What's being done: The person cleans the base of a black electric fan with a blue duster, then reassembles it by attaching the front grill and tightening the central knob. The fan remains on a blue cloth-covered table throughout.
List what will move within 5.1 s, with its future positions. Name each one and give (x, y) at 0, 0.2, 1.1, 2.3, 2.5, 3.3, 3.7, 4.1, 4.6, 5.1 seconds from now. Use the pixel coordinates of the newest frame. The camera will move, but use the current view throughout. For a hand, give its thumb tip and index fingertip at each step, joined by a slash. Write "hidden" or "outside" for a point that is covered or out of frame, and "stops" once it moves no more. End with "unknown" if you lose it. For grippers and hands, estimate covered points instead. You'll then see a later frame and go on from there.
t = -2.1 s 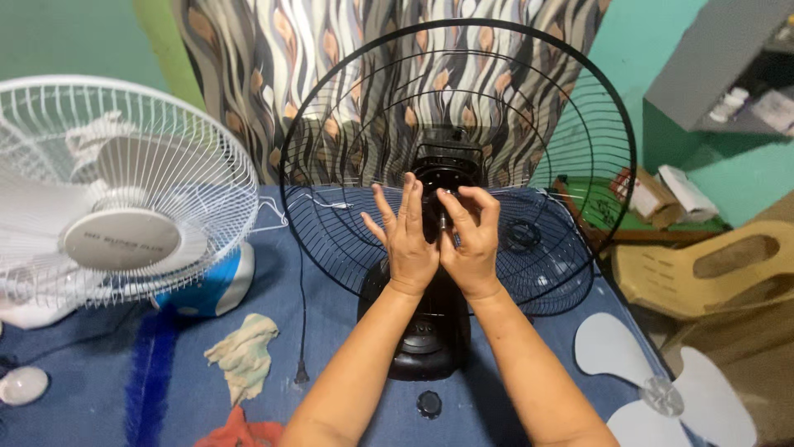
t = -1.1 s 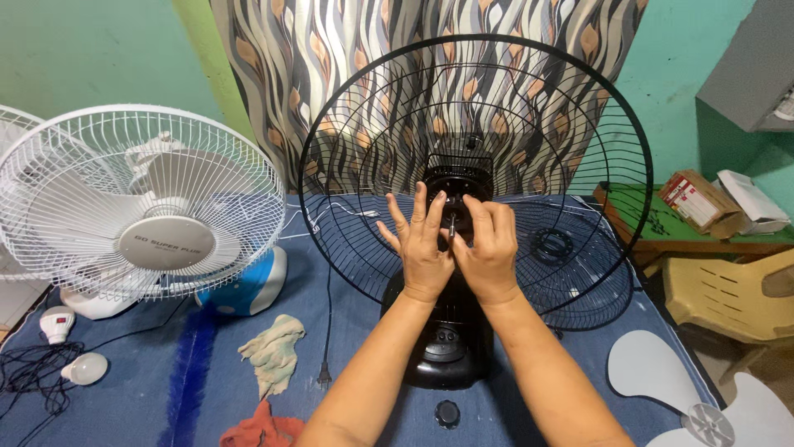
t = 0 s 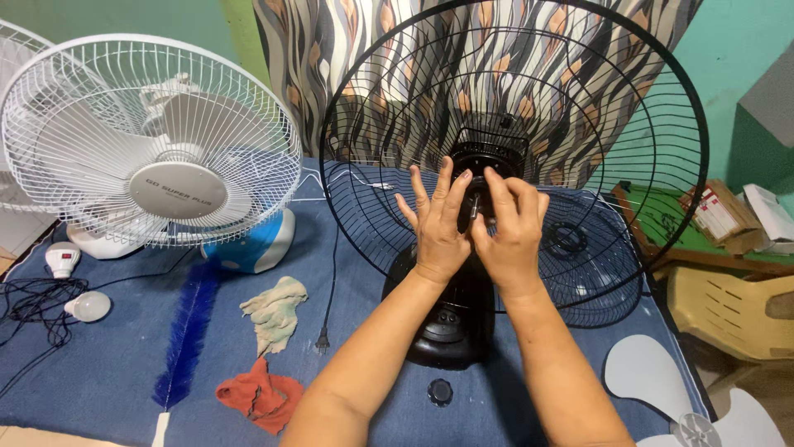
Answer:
black grille lock nut: (479, 199) (483, 197) (479, 189) (483, 190) (481, 189) (480, 184) (482, 183) (480, 183) stops
left hand: (478, 214)/(468, 172) (476, 210)/(471, 170) (476, 203)/(464, 165) (481, 214)/(468, 169) (479, 213)/(465, 164) (479, 214)/(462, 163) (472, 196)/(470, 166) (471, 194)/(468, 166) (462, 187)/(459, 173) (467, 194)/(457, 189)
right hand: (479, 215)/(489, 173) (481, 212)/(496, 176) (480, 202)/(485, 174) (492, 205)/(493, 173) (496, 202)/(486, 179) (491, 202)/(492, 196) (487, 204)/(492, 193) (487, 199)/(495, 181) (491, 195)/(496, 179) (489, 191)/(481, 167)

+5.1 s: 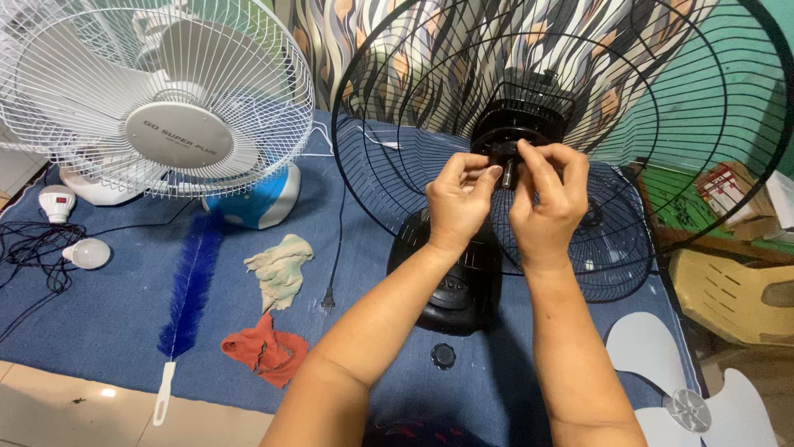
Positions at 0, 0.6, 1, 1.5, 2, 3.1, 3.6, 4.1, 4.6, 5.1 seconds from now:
left hand: (496, 167)/(486, 161) (500, 167)/(491, 159) (501, 166)/(492, 147) (498, 169)/(488, 157) (473, 271)/(489, 244) (461, 258)/(483, 235) (495, 194)/(483, 140) (499, 164)/(484, 131) (490, 163)/(479, 130) (498, 169)/(480, 131)
right hand: (526, 165)/(523, 138) (530, 167)/(543, 152) (530, 165)/(528, 147) (498, 181)/(530, 141) (498, 173)/(531, 142) (499, 173)/(536, 144) (495, 172)/(532, 143) (513, 174)/(538, 144) (500, 172)/(535, 147) (498, 176)/(521, 144)

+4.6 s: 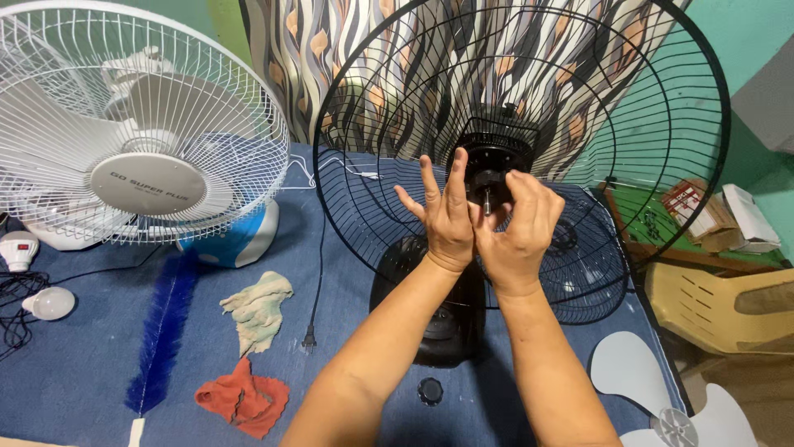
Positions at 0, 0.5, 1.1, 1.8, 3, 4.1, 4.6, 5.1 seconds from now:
right hand: (477, 201)/(509, 177) (475, 204)/(496, 174) (464, 196)/(495, 167) (463, 194)/(496, 175) (460, 199)/(486, 162) (469, 208)/(484, 178) (464, 204)/(491, 173) (459, 203)/(483, 172)

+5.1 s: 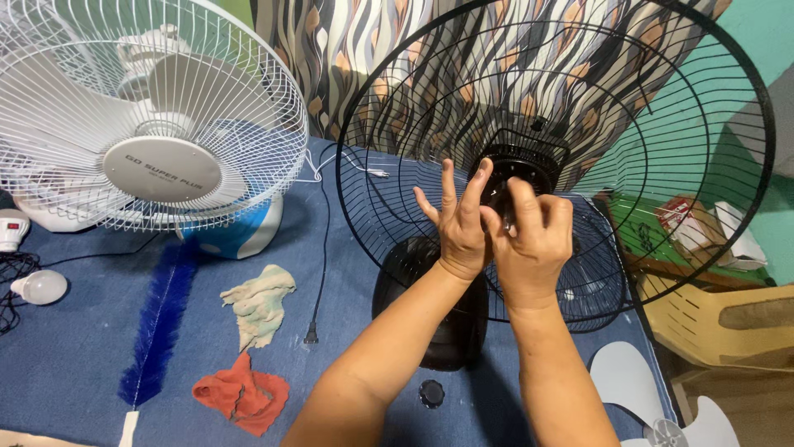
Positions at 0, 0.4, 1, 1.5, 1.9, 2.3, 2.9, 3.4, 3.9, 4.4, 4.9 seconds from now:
left hand: (490, 198)/(481, 172) (509, 207)/(481, 173) (488, 202)/(480, 174) (487, 201)/(480, 173) (488, 199)/(481, 176) (493, 201)/(489, 185) (498, 208)/(492, 184) (502, 214)/(488, 183) (500, 207)/(486, 179) (515, 211)/(490, 180) (505, 207)/(490, 180)
right hand: (483, 209)/(514, 180) (497, 222)/(515, 177) (485, 208)/(527, 184) (482, 207)/(523, 181) (479, 202)/(534, 196) (482, 208)/(532, 203) (494, 219)/(520, 220) (485, 224)/(524, 181) (502, 222)/(529, 197) (494, 222)/(528, 176) (505, 223)/(530, 190)

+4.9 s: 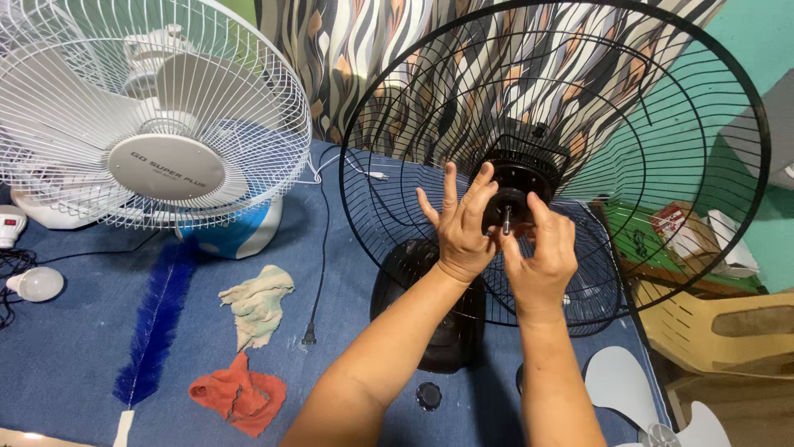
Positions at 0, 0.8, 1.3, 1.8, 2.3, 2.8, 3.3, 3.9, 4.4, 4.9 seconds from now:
left hand: (506, 211)/(491, 184) (515, 213)/(494, 182) (506, 209)/(497, 184) (502, 207)/(494, 180) (521, 211)/(492, 179) (495, 201)/(487, 179) (514, 207)/(489, 178) (508, 208)/(489, 179) (507, 204)/(488, 175) (489, 197)/(487, 174)
right hand: (505, 227)/(531, 195) (509, 231)/(530, 208) (521, 225)/(521, 182) (479, 212)/(536, 206) (502, 222)/(514, 182) (490, 191)/(534, 213) (508, 220)/(515, 178) (484, 215)/(536, 197) (502, 215)/(521, 184) (483, 197)/(536, 203)

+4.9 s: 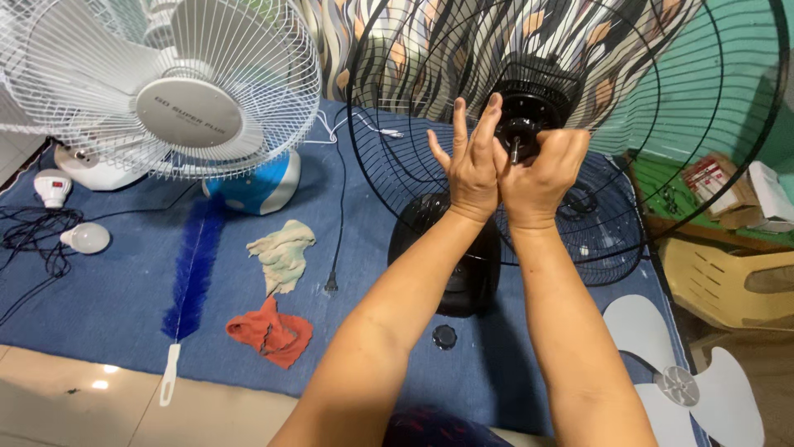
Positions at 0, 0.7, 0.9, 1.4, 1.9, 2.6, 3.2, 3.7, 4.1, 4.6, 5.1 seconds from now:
left hand: (496, 136)/(492, 109) (501, 149)/(496, 112) (500, 149)/(497, 108) (501, 139)/(494, 107) (518, 152)/(498, 109) (502, 142)/(496, 109) (509, 144)/(496, 112) (515, 147)/(496, 110) (528, 154)/(498, 113) (511, 144)/(496, 113) (521, 148)/(495, 114)
right hand: (488, 134)/(541, 136) (520, 149)/(543, 141) (508, 158)/(534, 118) (491, 131)/(539, 124) (516, 166)/(529, 113) (488, 136)/(542, 152) (498, 149)/(539, 126) (508, 161)/(538, 118) (517, 157)/(537, 125) (500, 143)/(552, 149) (508, 153)/(545, 145)

